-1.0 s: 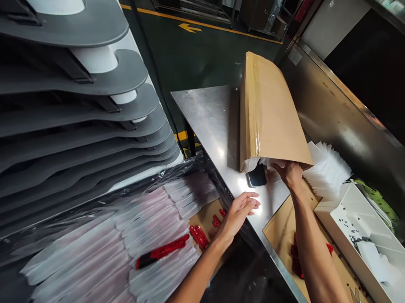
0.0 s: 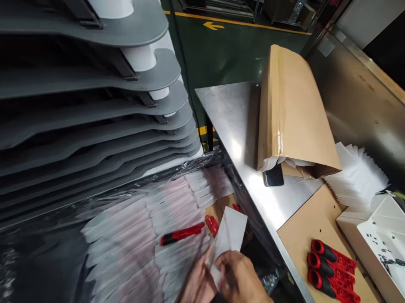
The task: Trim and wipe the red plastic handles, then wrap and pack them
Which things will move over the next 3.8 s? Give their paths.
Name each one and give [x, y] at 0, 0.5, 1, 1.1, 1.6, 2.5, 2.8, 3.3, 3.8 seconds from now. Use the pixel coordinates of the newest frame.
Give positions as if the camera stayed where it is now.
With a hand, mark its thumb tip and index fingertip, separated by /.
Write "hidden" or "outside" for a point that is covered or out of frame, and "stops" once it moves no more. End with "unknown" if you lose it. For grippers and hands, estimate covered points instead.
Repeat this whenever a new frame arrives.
red and black plastic handle: [213, 226] [213, 226] [213, 226] [213, 226] [216, 232] [214, 265] [213, 253] [227, 254] [221, 252]
white foam sleeve: [228, 238] [208, 241] [211, 257] [205, 246] [181, 225] [209, 225] [213, 237] [225, 247] [221, 248]
right hand: [224, 280]/[215, 264] [218, 261]/[212, 258] [224, 255]/[226, 235] [223, 254]/[224, 237] [219, 246]/[223, 249] [214, 277]/[225, 254] [232, 249]/[233, 247] [218, 237]/[215, 241] [221, 240]/[214, 247]

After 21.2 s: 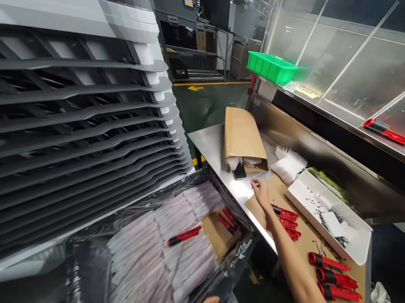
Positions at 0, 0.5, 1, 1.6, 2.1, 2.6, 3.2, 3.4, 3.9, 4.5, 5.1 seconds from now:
white foam sleeve: hidden hidden [249, 170] [210, 237] [196, 225] [198, 221] [200, 232] [196, 235] [198, 235] [199, 241] [179, 238]
white foam sleeve: hidden hidden hidden [224, 224] [222, 200] [205, 187] stops
right hand: [249, 182]/[250, 182] [245, 157]/[249, 157] [253, 169]/[250, 175] [211, 246]/[211, 250] [216, 201]/[219, 203] [197, 237]/[192, 240] [200, 252]/[197, 253] [203, 249]/[199, 250] [206, 253]/[203, 251] [214, 245]/[209, 241] [232, 235]/[235, 231]

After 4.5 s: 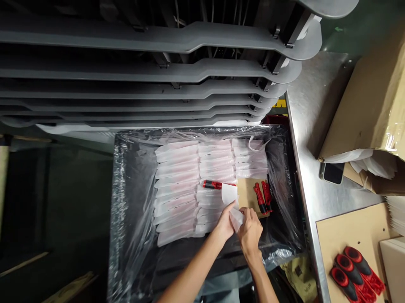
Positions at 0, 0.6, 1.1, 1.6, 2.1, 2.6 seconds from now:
white foam sleeve: [232, 205] [215, 191] [216, 187] [230, 190] [237, 204] [238, 211]
red and black plastic handle: [260, 199] [259, 195] [257, 198] [237, 243] [238, 222] [240, 217]
left hand: [237, 203]/[239, 206] [219, 191]/[223, 189] [216, 187]/[225, 183] [229, 189]/[238, 186] [239, 201]/[246, 199] [243, 206]/[245, 210]
right hand: [246, 222]/[241, 212] [258, 209]/[263, 207] [249, 208]/[251, 213] [246, 265]/[228, 271] [247, 246]/[220, 260] [245, 228]/[246, 223]

